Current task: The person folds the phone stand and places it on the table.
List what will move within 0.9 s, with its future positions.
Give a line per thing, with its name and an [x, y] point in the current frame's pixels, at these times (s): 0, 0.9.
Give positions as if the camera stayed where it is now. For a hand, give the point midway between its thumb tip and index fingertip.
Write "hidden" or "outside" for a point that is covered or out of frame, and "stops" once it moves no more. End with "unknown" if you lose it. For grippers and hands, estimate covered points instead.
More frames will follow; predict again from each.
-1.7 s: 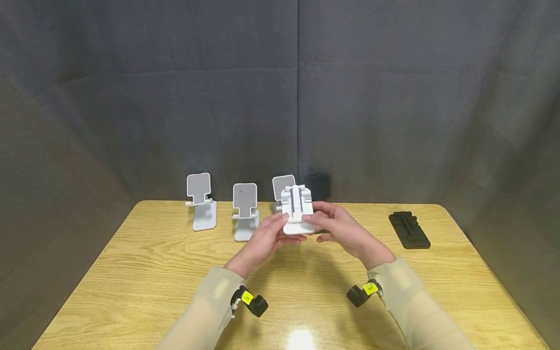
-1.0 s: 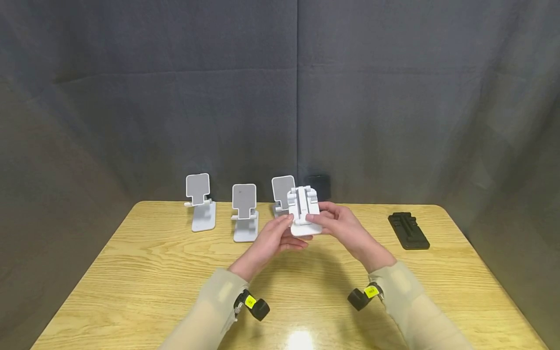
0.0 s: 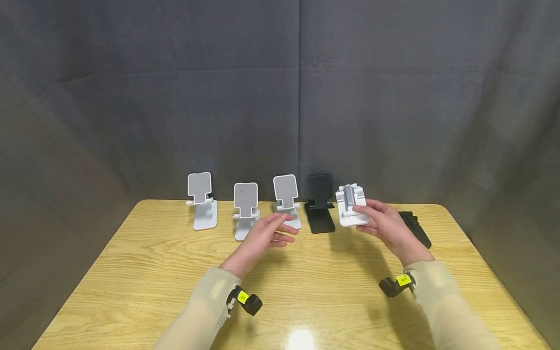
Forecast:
white folding phone stand: [352, 204] [372, 217]
left hand: [291, 215] [295, 186]
right hand: [354, 202] [376, 216]

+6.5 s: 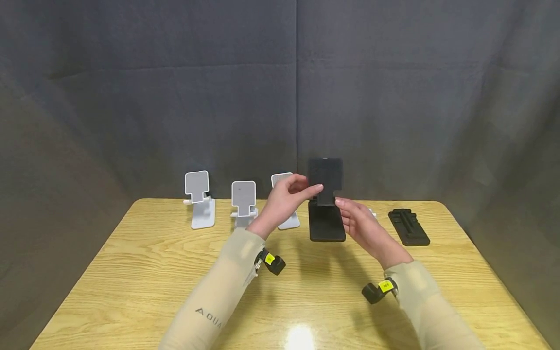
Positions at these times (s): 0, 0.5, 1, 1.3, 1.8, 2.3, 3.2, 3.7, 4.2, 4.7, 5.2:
black folding phone stand: [326, 200] [326, 201] [326, 201] [327, 202] [324, 206] [318, 212] [320, 216] [318, 219] [317, 222] [316, 220] [315, 217]
left hand: [315, 185] [311, 196] [319, 212] [317, 207] [302, 191] [303, 193] [305, 197] [307, 198] [306, 205] [304, 210] [303, 209]
right hand: [330, 202] [333, 200] [332, 201] [331, 201] [329, 202] [326, 203] [325, 206] [322, 207] [326, 206] [331, 202] [324, 212]

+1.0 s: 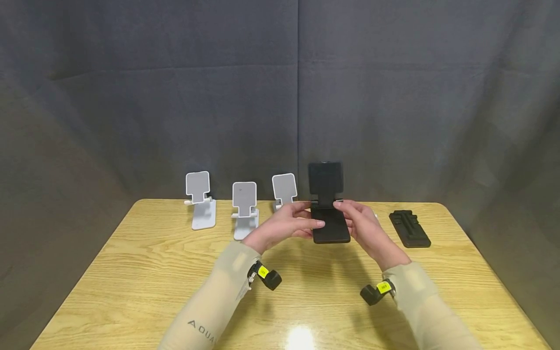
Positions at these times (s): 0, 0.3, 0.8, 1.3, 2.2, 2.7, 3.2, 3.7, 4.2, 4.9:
black folding phone stand: [327, 202] [328, 203] [325, 207] [319, 213] [320, 217] [319, 220] [318, 223] [316, 221] [316, 218] [314, 214]
left hand: [320, 213] [318, 208] [303, 192] [304, 194] [306, 198] [308, 199] [307, 206] [305, 211] stops
right hand: [333, 202] [332, 202] [330, 203] [327, 204] [326, 207] [323, 208] [327, 207] [332, 203] [325, 213] [323, 215]

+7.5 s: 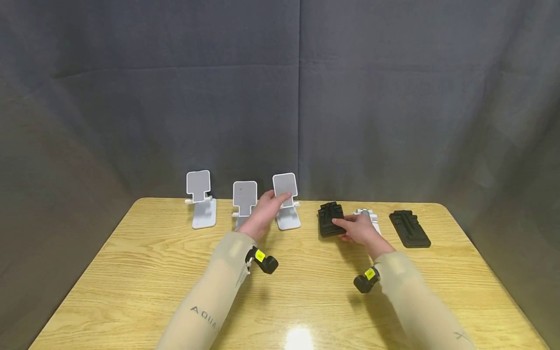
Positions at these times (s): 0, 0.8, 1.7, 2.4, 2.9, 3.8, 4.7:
black folding phone stand: [332, 219] [331, 222] [330, 223] [331, 224] [328, 230] stops
white folding phone stand: [286, 201] [285, 200] [285, 201] [287, 201] [290, 196] [302, 192] [315, 192]
left hand: [283, 191] [279, 190] [282, 196] [284, 195] [287, 189] [298, 184] [310, 183]
right hand: [337, 216] [338, 221] [339, 223] [339, 223] [337, 219] [328, 205] [313, 209]

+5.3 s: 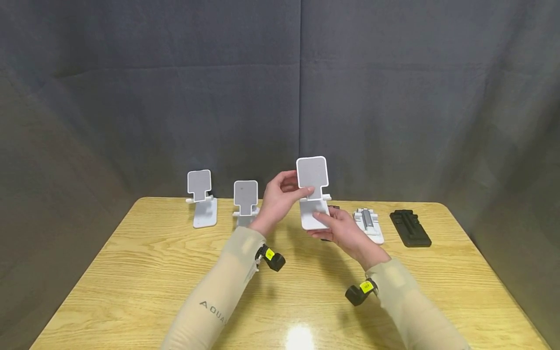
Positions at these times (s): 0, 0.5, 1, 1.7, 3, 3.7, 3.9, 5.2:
white folding phone stand: [313, 193] [313, 194] [308, 197] [310, 195] [309, 202] [311, 207] [316, 209] [319, 205]
left hand: [306, 181] [310, 182] [304, 181] [299, 174] [292, 179] [295, 186] [303, 192] [308, 199]
right hand: [313, 212] [312, 213] [307, 215] [312, 211] [317, 211] [319, 212] [322, 208] [324, 200]

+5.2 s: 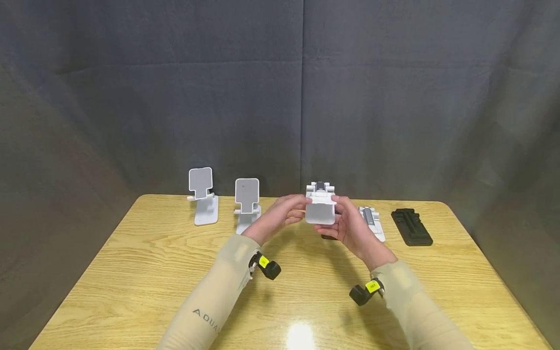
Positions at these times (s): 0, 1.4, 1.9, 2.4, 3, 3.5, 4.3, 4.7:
white folding phone stand: [320, 203] [315, 197] [307, 197] [299, 203] [297, 217] [298, 219] stops
left hand: [309, 198] [306, 203] [299, 203] [292, 208] [289, 218] [291, 219] [292, 220] [290, 209]
right hand: [326, 199] [323, 201] [317, 205] [311, 212] [312, 213] [317, 211] stops

